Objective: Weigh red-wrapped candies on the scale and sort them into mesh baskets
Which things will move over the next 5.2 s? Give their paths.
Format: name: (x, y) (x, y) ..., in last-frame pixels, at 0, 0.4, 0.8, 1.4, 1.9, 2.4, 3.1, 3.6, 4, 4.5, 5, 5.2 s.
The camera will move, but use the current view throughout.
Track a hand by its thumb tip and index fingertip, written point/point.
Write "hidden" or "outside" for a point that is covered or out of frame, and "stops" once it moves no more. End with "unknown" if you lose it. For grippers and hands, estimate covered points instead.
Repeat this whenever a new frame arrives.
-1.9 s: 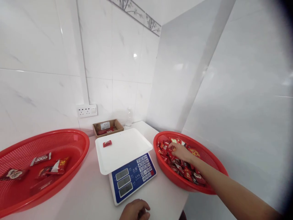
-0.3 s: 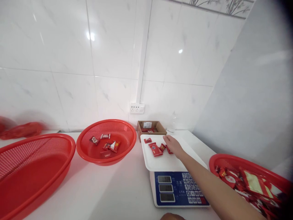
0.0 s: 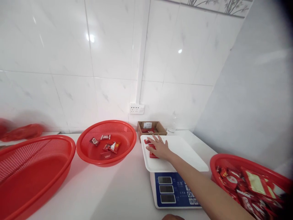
bunch of red and gold candies: hidden hidden hidden hidden hidden hidden hidden hidden hidden hidden (237, 175) (244, 172)
right hand: (147, 147)/(148, 138) (150, 147)/(150, 141) (206, 159)/(202, 151) (245, 208)/(236, 187) (238, 192)/(227, 182) (226, 192)/(215, 176) (241, 171)/(238, 169) (241, 174)/(237, 168) (240, 170)/(238, 171) (224, 178)/(222, 169) (230, 175)/(233, 177) (238, 167)/(240, 170)

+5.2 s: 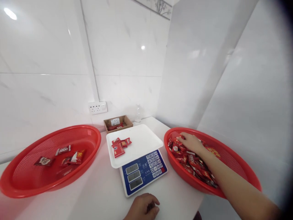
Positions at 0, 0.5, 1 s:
bunch of red and gold candies: (182, 139) (170, 152) (153, 171)
left hand: (158, 211)/(161, 206) (150, 206)/(161, 201) (153, 206)/(160, 206)

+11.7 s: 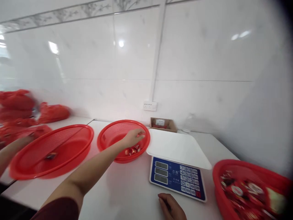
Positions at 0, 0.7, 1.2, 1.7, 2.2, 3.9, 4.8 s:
bunch of red and white candy packets: hidden hidden (246, 213) (284, 217) (182, 149) (158, 143) (158, 143)
left hand: (144, 137)/(144, 136) (166, 197)/(169, 201) (166, 203)/(170, 205) (166, 204)/(169, 206) (165, 208)/(169, 207) (164, 208)/(171, 209) (165, 210)/(172, 209)
right hand: (159, 197)/(156, 197) outside/(234, 201) (245, 214)/(230, 202) (273, 189)/(272, 195) (182, 140)/(180, 142) (160, 144)/(160, 139) (161, 151)/(161, 139)

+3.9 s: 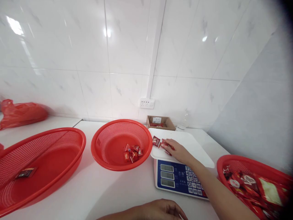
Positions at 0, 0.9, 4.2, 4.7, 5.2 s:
right hand: (165, 146)/(163, 140) (166, 154)/(165, 141) unknown

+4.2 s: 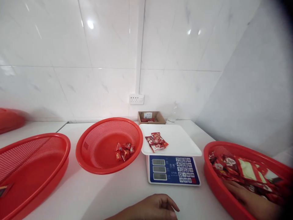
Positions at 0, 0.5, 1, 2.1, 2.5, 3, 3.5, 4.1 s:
dark red candy packet: hidden hidden hidden (209, 162) (172, 143) (172, 143) (175, 144) (171, 199)
small orange-red candy: hidden hidden hidden (205, 150) (166, 135) (165, 137) stops
left hand: (178, 219)/(179, 212) (178, 216)/(178, 210) (177, 214)/(179, 210) (179, 219)/(178, 211) outside/(178, 212) outside/(178, 212) (177, 219)/(178, 211) (179, 212)/(177, 218)

